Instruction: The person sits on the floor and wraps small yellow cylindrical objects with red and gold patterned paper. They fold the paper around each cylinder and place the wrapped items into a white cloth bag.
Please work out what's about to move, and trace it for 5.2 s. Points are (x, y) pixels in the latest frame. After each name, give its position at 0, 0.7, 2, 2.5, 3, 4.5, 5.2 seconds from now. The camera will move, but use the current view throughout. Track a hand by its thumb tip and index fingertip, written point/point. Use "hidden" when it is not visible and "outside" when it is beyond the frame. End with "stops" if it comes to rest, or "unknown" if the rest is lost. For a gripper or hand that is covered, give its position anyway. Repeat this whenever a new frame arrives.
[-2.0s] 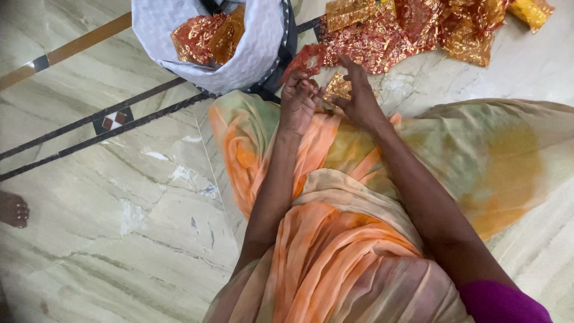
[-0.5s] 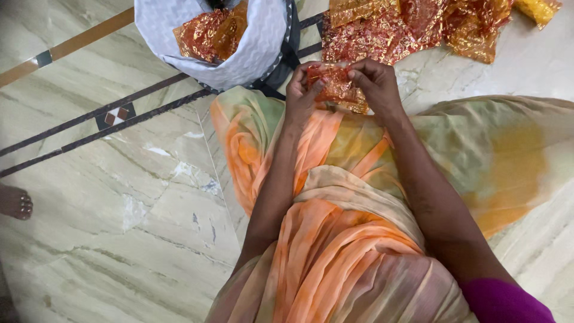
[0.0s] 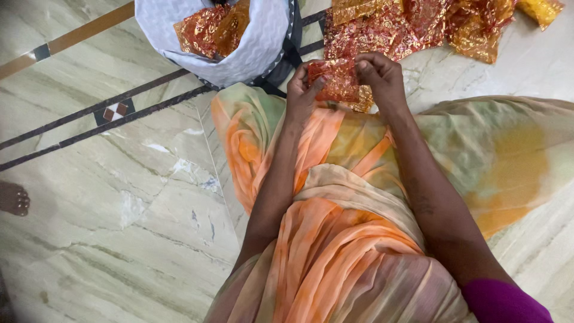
red and gold patterned pouch: (332, 80) (339, 80) (351, 86) (342, 84) (310, 94) (326, 89) (175, 4)
left hand: (325, 77)/(322, 64) (316, 72)/(321, 62) (295, 69)/(296, 70) (346, 87)/(347, 97) (328, 80)/(334, 87) (354, 96)/(328, 67) (204, 3)/outside
right hand: (362, 64)/(356, 65) (364, 59)/(366, 70) (349, 80)/(348, 77) (361, 77)/(355, 66) (332, 111)/(326, 88) (350, 90)/(344, 94) (355, 79)/(351, 77)

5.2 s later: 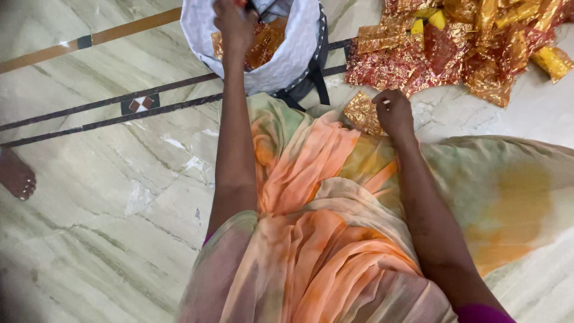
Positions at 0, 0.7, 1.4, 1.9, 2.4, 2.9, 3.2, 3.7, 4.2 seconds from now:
red and gold patterned pouch: (242, 5) (302, 17) stops
orange and gold patterned pouch: (362, 113) (380, 105) (358, 103) (367, 100) (379, 111) (359, 107) (360, 103) (363, 102) (366, 104)
white cloth bag: (255, 47) (255, 47) (255, 47) (291, 24) (288, 30) stops
left hand: (254, 10)/outside (373, 120)/(382, 91) (307, 37)/(285, 31) (285, 65)/(289, 48) (382, 110)/(381, 72) (361, 97)/(363, 78) (362, 98)/(363, 77) (361, 91)/(367, 78) (361, 94)/(364, 89)
right hand: (380, 102)/(376, 100) (386, 103)/(391, 92) (380, 100)/(378, 94) (393, 97)/(390, 90) (391, 96)/(388, 91) (399, 91)/(396, 86) (391, 88)/(399, 72) (382, 94)/(381, 93) (383, 94)/(381, 93)

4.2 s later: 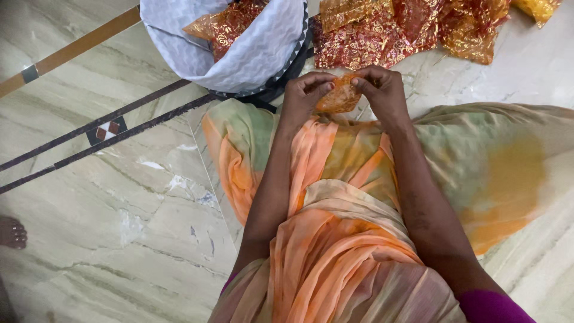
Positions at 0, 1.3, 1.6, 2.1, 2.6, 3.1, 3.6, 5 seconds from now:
orange and gold patterned pouch: (339, 94) (338, 94) (338, 92) (332, 91) (332, 91) (321, 79) (333, 104) (317, 116)
left hand: (331, 86)/(334, 79) (320, 76)/(321, 77) (313, 70)/(316, 74) (309, 73)/(311, 75) (306, 73)/(308, 76) (300, 70)/(302, 72) (326, 79)/(322, 80) (296, 64)/(301, 68)
right hand: (354, 81)/(353, 81) (357, 76)/(356, 79) (359, 78)/(358, 79) (368, 83)/(358, 65) (363, 78)/(360, 79) (368, 79)/(366, 76) (343, 87)/(344, 84) (320, 105)/(323, 100)

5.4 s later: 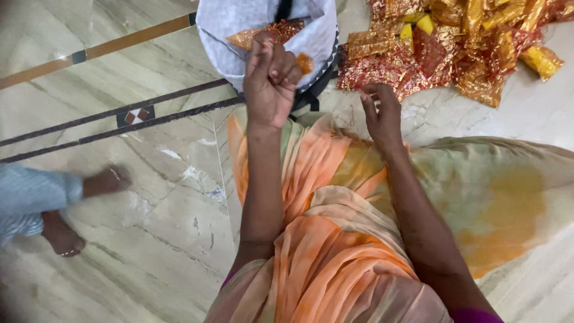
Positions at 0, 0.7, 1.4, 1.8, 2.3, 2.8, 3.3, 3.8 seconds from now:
orange and gold patterned pouch: (303, 64) (360, 94) (318, 132) (318, 100) (341, 140) (352, 131) (338, 140) (343, 139)
left hand: (262, 45)/(269, 46) (340, 72)/(346, 74) (291, 63)/(295, 65) (317, 65)/(320, 70) (363, 86)/(358, 76) (369, 118)/(366, 110) (359, 122)/(363, 128) (358, 119)/(357, 113)
right hand: (363, 95)/(366, 90) (347, 115)/(376, 88) (343, 114)/(342, 110) (357, 106)/(357, 95) (368, 97)/(360, 95) (412, 80)/(396, 97) (414, 78)/(399, 100) (400, 78)/(390, 98)

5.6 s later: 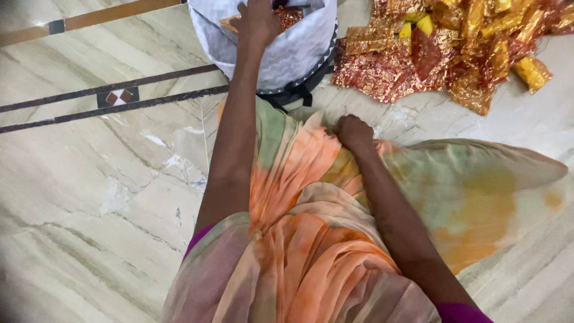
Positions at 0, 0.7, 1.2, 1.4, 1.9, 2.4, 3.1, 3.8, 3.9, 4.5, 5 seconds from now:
red and gold patterned pouch: (356, 71) (356, 71) (359, 78) (352, 83) (336, 112) (360, 104) (347, 104) (345, 101) (345, 101) (341, 97) (353, 105)
right hand: (337, 128)/(343, 120) (402, 89)/(416, 77) (384, 94)/(383, 87) (378, 89)/(378, 80) (350, 99)/(349, 91) (381, 83)/(380, 80) (370, 89)/(369, 87) (372, 90)/(370, 84) (374, 88)/(372, 85) (378, 86)/(378, 84) (391, 82)/(392, 82)

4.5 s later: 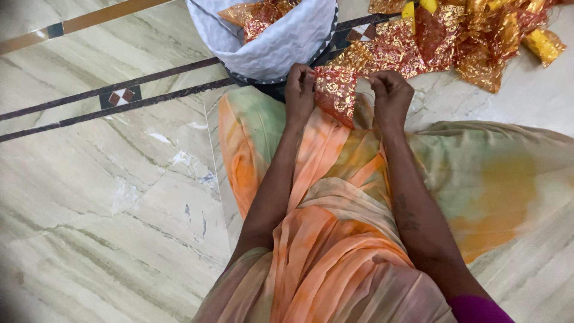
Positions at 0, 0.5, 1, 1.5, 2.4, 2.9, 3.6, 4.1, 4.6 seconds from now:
red and gold patterned pouch: (335, 93) (348, 100) (353, 104) (350, 118) (326, 127) (298, 83) (258, 21) stops
orange and gold patterned pouch: (352, 57) (352, 57) (352, 57) (352, 57) (352, 57) (352, 57) (318, 78) (341, 92) (342, 101)
left hand: (312, 71)/(311, 75) (320, 78)/(320, 80) (311, 74)/(313, 80) (357, 101)/(352, 76) (333, 100)/(332, 91) (300, 72)/(303, 74) (357, 68)/(351, 51) (336, 88)/(338, 82) (328, 81)/(332, 72)
right hand: (372, 79)/(371, 77) (385, 75)/(386, 75) (404, 72)/(404, 72) (370, 79)/(370, 81) (343, 97)/(345, 100) (377, 74)/(377, 74) (372, 76)/(370, 77) (374, 73)/(373, 61) (367, 79)/(364, 75)

